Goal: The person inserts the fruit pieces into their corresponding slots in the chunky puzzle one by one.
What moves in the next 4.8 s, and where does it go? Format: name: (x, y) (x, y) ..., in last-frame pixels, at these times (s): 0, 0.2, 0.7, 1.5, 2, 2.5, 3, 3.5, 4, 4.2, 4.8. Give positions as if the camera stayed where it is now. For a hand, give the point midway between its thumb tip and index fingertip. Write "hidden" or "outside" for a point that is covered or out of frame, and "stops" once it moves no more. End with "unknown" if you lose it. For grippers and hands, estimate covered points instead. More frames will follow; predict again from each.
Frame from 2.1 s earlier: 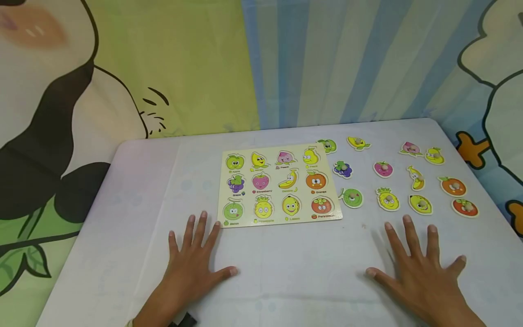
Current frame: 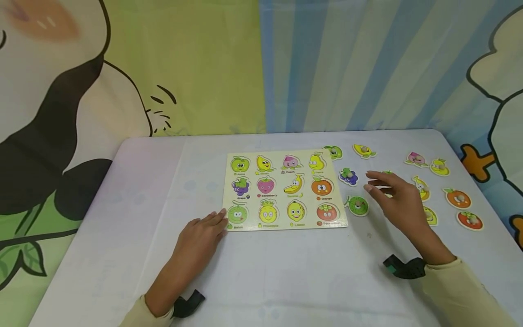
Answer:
green apple puzzle piece: (334, 153) (334, 153) (334, 153) (334, 153) (334, 153) (335, 151) (331, 144) (297, 147) (266, 155) (258, 156) (239, 161)
right hand: (366, 180) (363, 173) (351, 158) (336, 149) (332, 149) (337, 149) (331, 141) (297, 145) (266, 153) (257, 154) (239, 158)

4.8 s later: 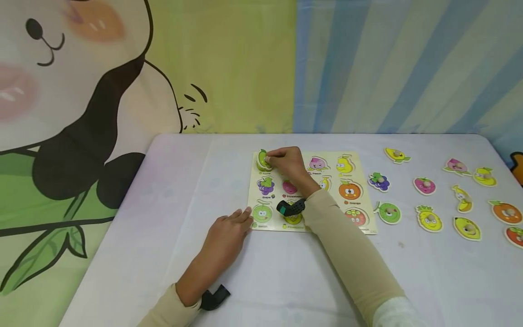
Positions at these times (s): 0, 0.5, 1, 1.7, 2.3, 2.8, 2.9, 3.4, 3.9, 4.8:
right hand: (265, 157) (264, 159) (264, 160) (263, 160) (266, 158) (282, 152) (288, 149) (327, 139) (373, 139) (395, 149)

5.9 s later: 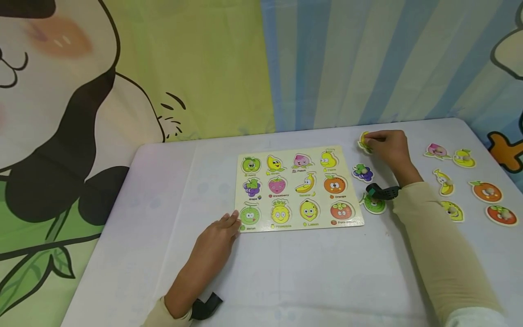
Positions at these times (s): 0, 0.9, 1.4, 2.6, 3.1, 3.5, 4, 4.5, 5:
yellow mango puzzle piece: (367, 142) (344, 142) (322, 145) (283, 156) (275, 159) stops
right hand: (366, 138) (343, 138) (319, 143) (278, 155) (271, 158) (270, 159) stops

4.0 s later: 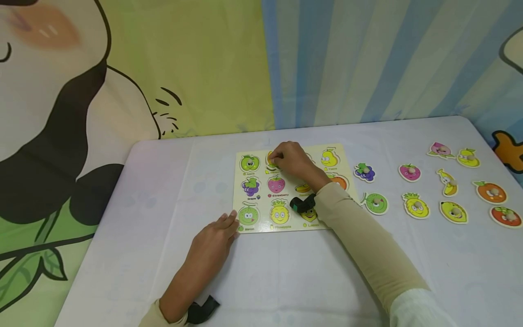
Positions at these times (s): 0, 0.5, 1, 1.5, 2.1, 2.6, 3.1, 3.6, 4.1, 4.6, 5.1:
right hand: (268, 160) (269, 161) (268, 161) (269, 159) (277, 154) (308, 143) (358, 132) (402, 131) (454, 136) (444, 144) (439, 146)

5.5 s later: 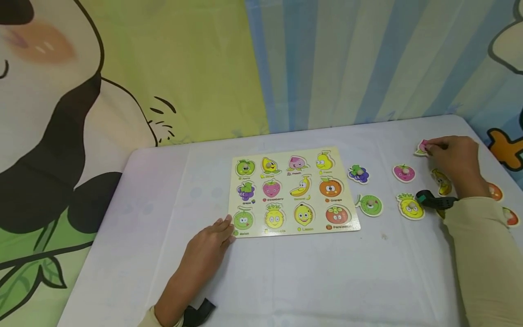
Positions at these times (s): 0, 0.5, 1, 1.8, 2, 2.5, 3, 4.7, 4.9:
pink peach puzzle piece: (426, 147) (397, 143) (367, 139) (337, 141) (330, 144) (320, 150) (312, 152) (297, 161) (296, 161)
right hand: (429, 144) (399, 138) (369, 136) (337, 138) (330, 141) (320, 148) (310, 151) (293, 160) (293, 160)

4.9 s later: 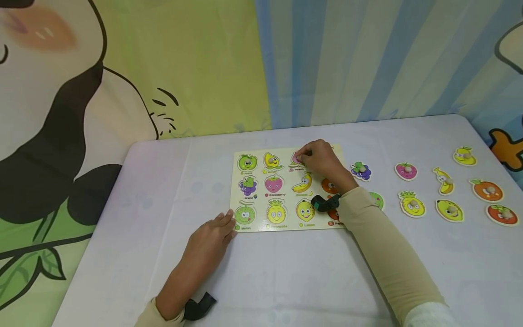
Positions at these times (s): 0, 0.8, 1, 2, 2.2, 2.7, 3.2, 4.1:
right hand: (296, 157) (295, 157) (295, 157) (316, 146) (323, 145) (350, 140) (374, 139) (445, 138)

